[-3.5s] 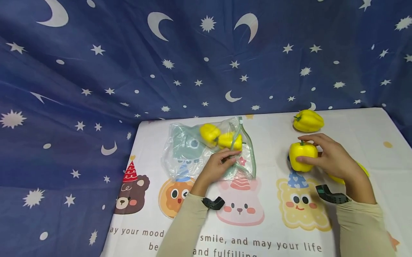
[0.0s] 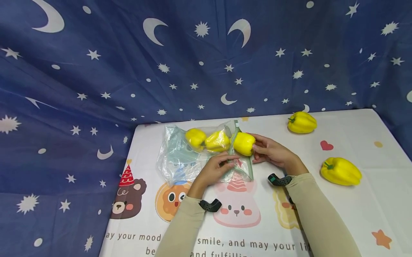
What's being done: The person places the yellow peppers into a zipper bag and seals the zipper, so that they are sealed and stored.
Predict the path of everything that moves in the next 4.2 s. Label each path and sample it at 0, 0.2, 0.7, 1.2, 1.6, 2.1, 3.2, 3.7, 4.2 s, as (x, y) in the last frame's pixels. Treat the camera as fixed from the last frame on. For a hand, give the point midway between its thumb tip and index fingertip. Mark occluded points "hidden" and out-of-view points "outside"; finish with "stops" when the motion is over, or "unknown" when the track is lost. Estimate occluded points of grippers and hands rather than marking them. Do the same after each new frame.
yellow bell pepper: (243, 143) (242, 142) (242, 140) (238, 142) (237, 142) (237, 143) (228, 141) stops
yellow bell pepper: (196, 138) (195, 139) (195, 139) (192, 139) (191, 140) (190, 140) (185, 143) stops
yellow bell pepper: (218, 141) (216, 140) (217, 139) (214, 143) (212, 144) (212, 143) (205, 146) stops
right hand: (248, 140) (246, 141) (249, 137) (246, 137) (248, 138) (249, 145) (242, 145) (245, 144) (262, 137)

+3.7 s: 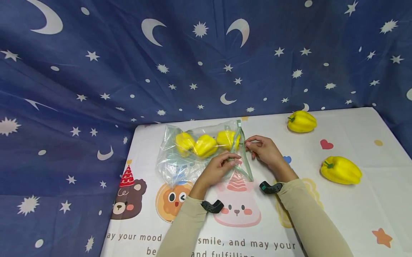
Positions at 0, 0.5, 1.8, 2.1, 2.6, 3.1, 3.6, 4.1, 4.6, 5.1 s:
yellow bell pepper: (342, 170) (342, 170) (340, 171) (339, 170) (335, 165) (323, 161) (309, 154) (291, 147) (268, 146) (256, 145)
right hand: (244, 143) (262, 137) (325, 162) (323, 162) (322, 155) (316, 149) (307, 145) (293, 136) (272, 138) (261, 138)

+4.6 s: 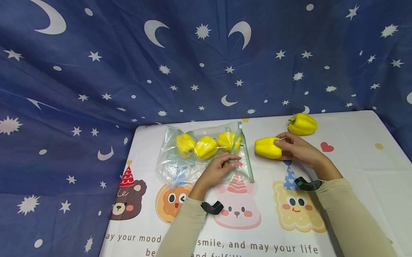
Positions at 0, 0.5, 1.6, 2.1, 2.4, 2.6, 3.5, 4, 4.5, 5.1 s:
yellow bell pepper: (229, 142) (229, 142) (222, 141) (219, 141) (219, 141) (218, 141) (214, 140) (212, 140) stops
yellow bell pepper: (269, 148) (256, 147) (246, 147) (243, 148) (241, 148) (240, 149) (234, 148) (232, 150) (230, 149) (229, 150)
yellow bell pepper: (185, 145) (185, 145) (183, 146) (181, 147) (181, 147) (180, 147) (177, 150) (175, 151) stops
yellow bell pepper: (206, 148) (206, 148) (203, 148) (200, 148) (199, 148) (199, 149) (196, 149) (194, 149) stops
right hand: (273, 140) (262, 140) (259, 147) (255, 148) (253, 148) (253, 148) (247, 149) (245, 148) stops

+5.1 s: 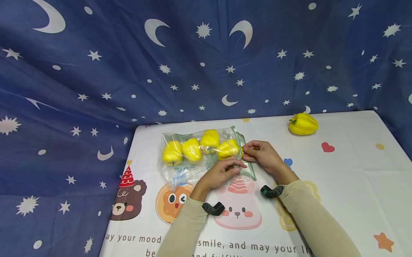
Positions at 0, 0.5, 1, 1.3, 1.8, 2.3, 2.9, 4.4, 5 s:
yellow bell pepper: (303, 124) (303, 124) (303, 124) (303, 124) (303, 125) (302, 125) (301, 129) (281, 140) (267, 145)
right hand: (243, 149) (253, 143) (281, 123) (295, 117) (303, 117) (301, 120) (300, 123) (277, 135) (265, 142)

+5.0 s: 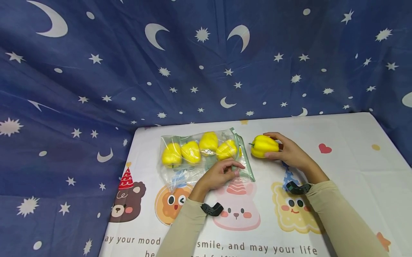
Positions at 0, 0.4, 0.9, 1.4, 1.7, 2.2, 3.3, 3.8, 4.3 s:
yellow bell pepper: (265, 146) (258, 150) (253, 150) (253, 151) (252, 153) (252, 155) (249, 160) (244, 162) (239, 166)
left hand: (241, 171) (241, 171) (241, 171) (241, 170) (241, 169) (239, 160) (232, 154) stops
right hand: (263, 144) (257, 147) (252, 149) (255, 147) (256, 150) (256, 153) (254, 157) (250, 158) (248, 161)

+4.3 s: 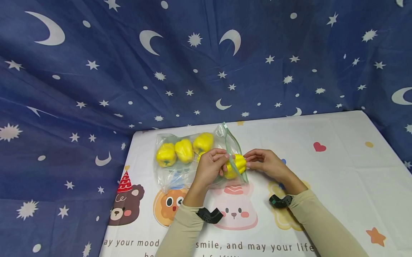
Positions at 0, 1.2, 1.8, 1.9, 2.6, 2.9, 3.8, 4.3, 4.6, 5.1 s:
yellow bell pepper: (235, 166) (226, 173) stops
left hand: (228, 155) (231, 155) (231, 156) (231, 156) (217, 126) (221, 120) (225, 121) (221, 116) (225, 119) (226, 127)
right hand: (244, 161) (238, 167) (242, 150) (242, 145) (231, 126) (228, 126) (228, 130) (229, 139) (228, 140) (228, 144)

